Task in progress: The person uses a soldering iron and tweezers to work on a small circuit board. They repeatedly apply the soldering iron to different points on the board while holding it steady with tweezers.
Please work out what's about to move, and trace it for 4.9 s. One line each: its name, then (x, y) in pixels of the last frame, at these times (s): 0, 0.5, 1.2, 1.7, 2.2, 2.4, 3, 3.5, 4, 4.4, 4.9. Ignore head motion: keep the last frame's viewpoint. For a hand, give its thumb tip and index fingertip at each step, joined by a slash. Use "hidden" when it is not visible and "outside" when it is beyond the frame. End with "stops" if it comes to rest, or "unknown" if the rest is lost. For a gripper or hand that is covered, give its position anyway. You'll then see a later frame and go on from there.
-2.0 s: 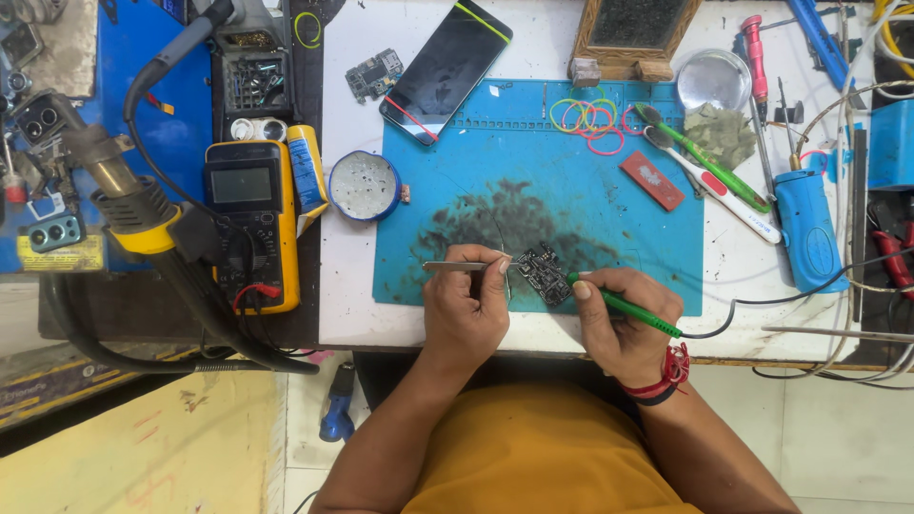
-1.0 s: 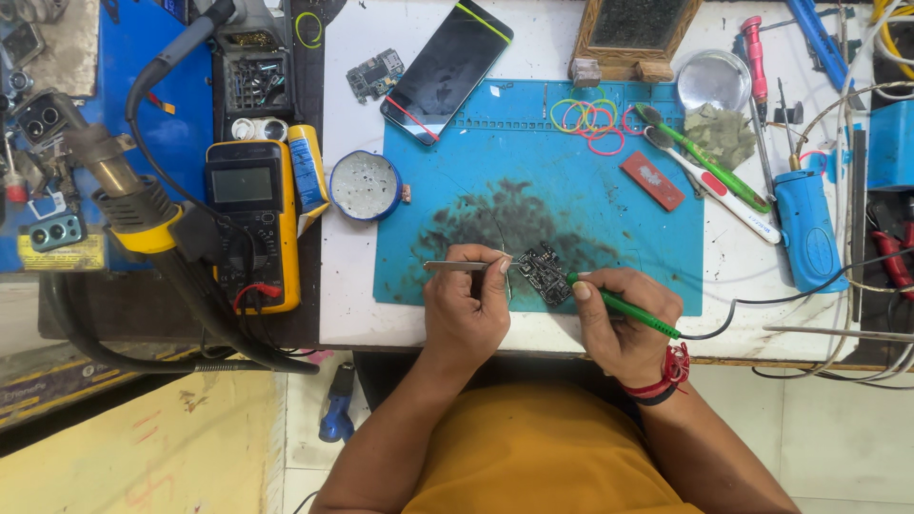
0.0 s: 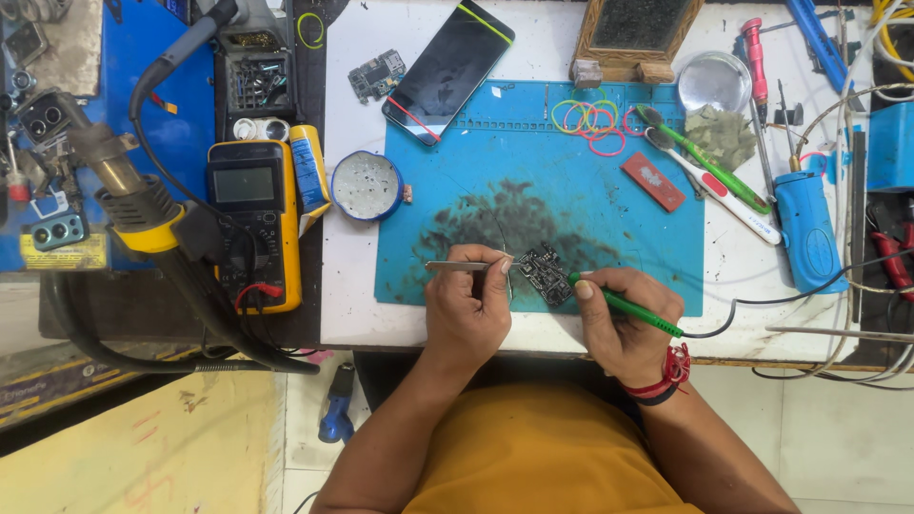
green soldering iron: (621, 303) (621, 303) (622, 303) (621, 304) (621, 302) (621, 303) (619, 301) (630, 308) (568, 286) (576, 275) (618, 275)
left hand: (505, 258)/(495, 258) (505, 259)/(496, 259) (505, 259)/(496, 258) (505, 258)/(495, 259) (505, 258)/(495, 259) (505, 258)/(495, 258) (505, 258)/(495, 258) (504, 259)/(494, 258) (489, 258)/(479, 252) (499, 256)/(490, 248) (520, 255)/(515, 246)
right hand: (581, 278)/(588, 280) (582, 277)/(589, 280) (582, 278)/(589, 281) (582, 278)/(589, 282) (581, 277)/(588, 280) (582, 277)/(588, 281) (581, 277)/(588, 280) (591, 280)/(596, 274) (556, 305)/(543, 250) (539, 299)/(558, 237) (601, 276)/(610, 245)

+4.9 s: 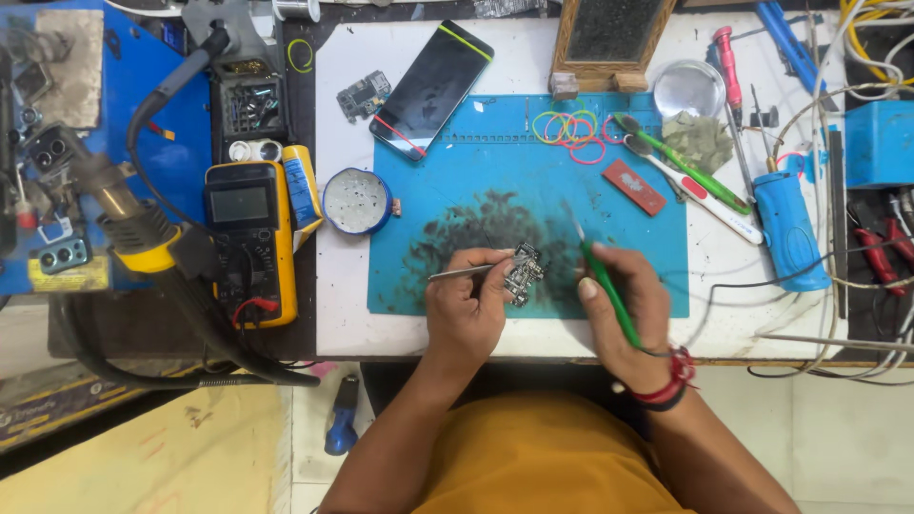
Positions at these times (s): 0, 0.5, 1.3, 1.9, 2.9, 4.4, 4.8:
green soldering iron: (604, 283) (637, 299) stops
right hand: (588, 284)/(596, 253) (599, 280)/(607, 278) stops

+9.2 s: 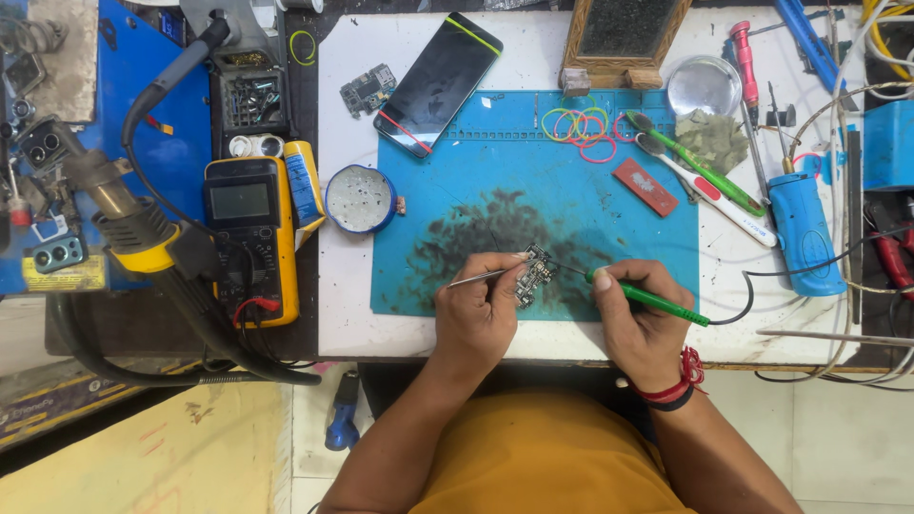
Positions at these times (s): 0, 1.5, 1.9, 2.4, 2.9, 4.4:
green soldering iron: (643, 296) (592, 306) (581, 300) (645, 303) (661, 302) (656, 302)
metal tweezers: (484, 276) (450, 290) (420, 322) (468, 277) (480, 279) (482, 279)
left hand: (519, 268)/(514, 261) (484, 283)/(474, 269) (447, 307)/(436, 292) (510, 272)/(506, 267) (521, 272)/(515, 270) (522, 271)/(516, 269)
right hand: (604, 275)/(607, 277) (569, 292)/(560, 270) (539, 301)/(555, 264) (630, 290)/(627, 263) (631, 290)/(629, 281) (620, 287)/(621, 285)

